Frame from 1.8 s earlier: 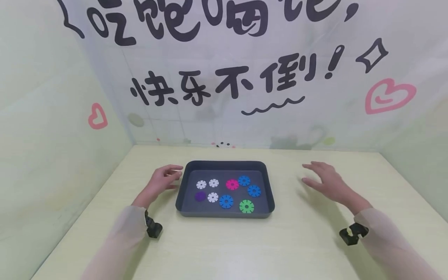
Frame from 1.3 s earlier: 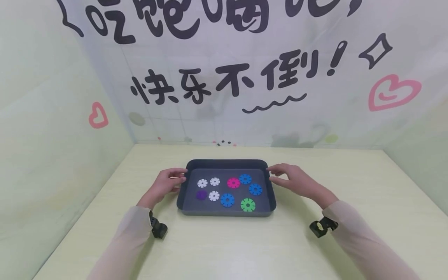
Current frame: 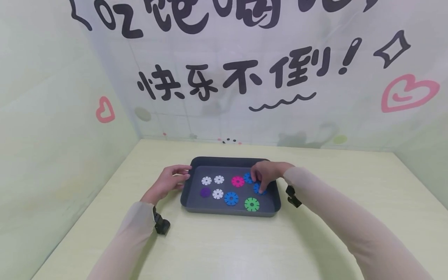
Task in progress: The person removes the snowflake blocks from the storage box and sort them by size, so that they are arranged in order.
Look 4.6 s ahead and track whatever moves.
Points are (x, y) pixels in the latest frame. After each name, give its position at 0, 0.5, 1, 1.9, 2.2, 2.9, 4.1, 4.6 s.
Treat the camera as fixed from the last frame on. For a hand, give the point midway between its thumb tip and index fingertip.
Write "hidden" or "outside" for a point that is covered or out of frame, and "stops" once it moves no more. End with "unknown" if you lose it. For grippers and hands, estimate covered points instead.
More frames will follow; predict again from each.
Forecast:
blue snowflake block: (258, 188) (258, 189) (258, 188) (259, 188) (265, 180) (286, 190) stops
right hand: (258, 188) (260, 190) (258, 191) (258, 187) (266, 178) (289, 188) (263, 189) (250, 200)

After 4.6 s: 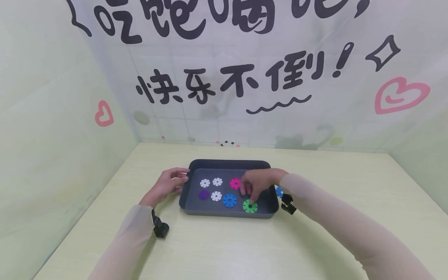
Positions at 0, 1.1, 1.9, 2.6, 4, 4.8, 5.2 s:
green snowflake block: (250, 206) (248, 205) (265, 187) (298, 191) hidden hidden hidden
right hand: (248, 201) (249, 208) (266, 187) (301, 189) (250, 174) (250, 182) (252, 178)

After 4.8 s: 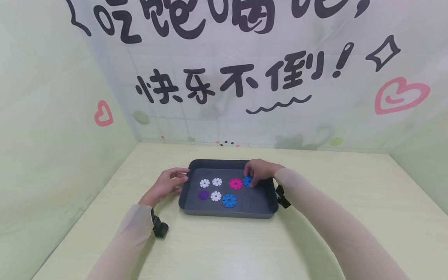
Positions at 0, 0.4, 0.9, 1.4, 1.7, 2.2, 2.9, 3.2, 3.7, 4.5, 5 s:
blue snowflake block: (248, 181) (250, 182) (275, 172) (314, 191) (315, 195) stops
pink snowflake block: (236, 184) (236, 184) (236, 184) (236, 184) (236, 184) (236, 184) (236, 184) (236, 184) (235, 185) (235, 183) (241, 175)
right hand: (249, 182) (252, 178) (278, 170) (315, 188) (317, 193) (314, 189) (254, 170) (235, 172) (235, 181) (236, 184) (243, 172)

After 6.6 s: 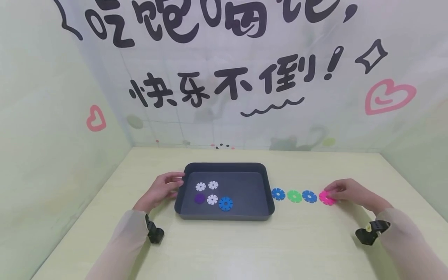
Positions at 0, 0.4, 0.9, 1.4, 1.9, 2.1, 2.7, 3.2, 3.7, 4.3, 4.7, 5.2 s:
blue snowflake block: (225, 204) (225, 204) (225, 204) (225, 204) (225, 204) (225, 204) (225, 203) (226, 201) (246, 183) (319, 183) (342, 195) (344, 200)
right hand: (329, 196) (327, 194) (287, 185) (234, 186) (222, 194) (224, 197) (226, 203) (228, 200) (248, 180) (323, 182) (346, 193) (347, 198)

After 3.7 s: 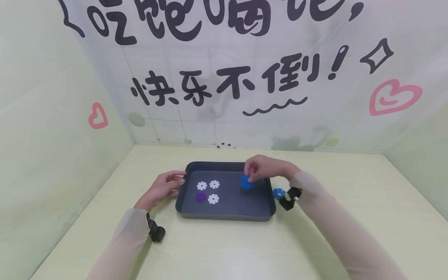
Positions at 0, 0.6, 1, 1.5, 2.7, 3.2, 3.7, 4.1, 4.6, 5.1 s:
blue snowflake block: (247, 183) (322, 184) (345, 197) (346, 201) stops
small white snowflake block: (214, 184) (214, 184) (214, 184) (214, 184) (214, 184) (214, 184) (214, 184) (216, 184) (231, 177) (261, 171)
right hand: (249, 180) (326, 183) (349, 194) (350, 199) (246, 187) (215, 184) (214, 185) (217, 185) (232, 176) (263, 169)

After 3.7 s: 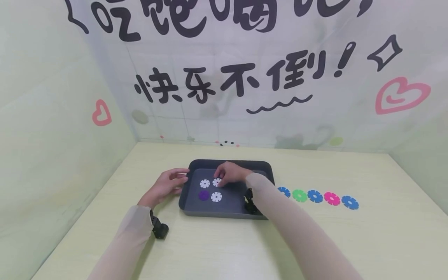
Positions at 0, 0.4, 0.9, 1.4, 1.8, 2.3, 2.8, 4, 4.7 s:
small white snowflake block: (218, 182) (219, 182) (234, 176) (265, 170) (298, 173) (343, 187) (368, 202) stops
right hand: (217, 183) (220, 183) (235, 174) (266, 167) (302, 172) (346, 186) (372, 200) (353, 188) (261, 173)

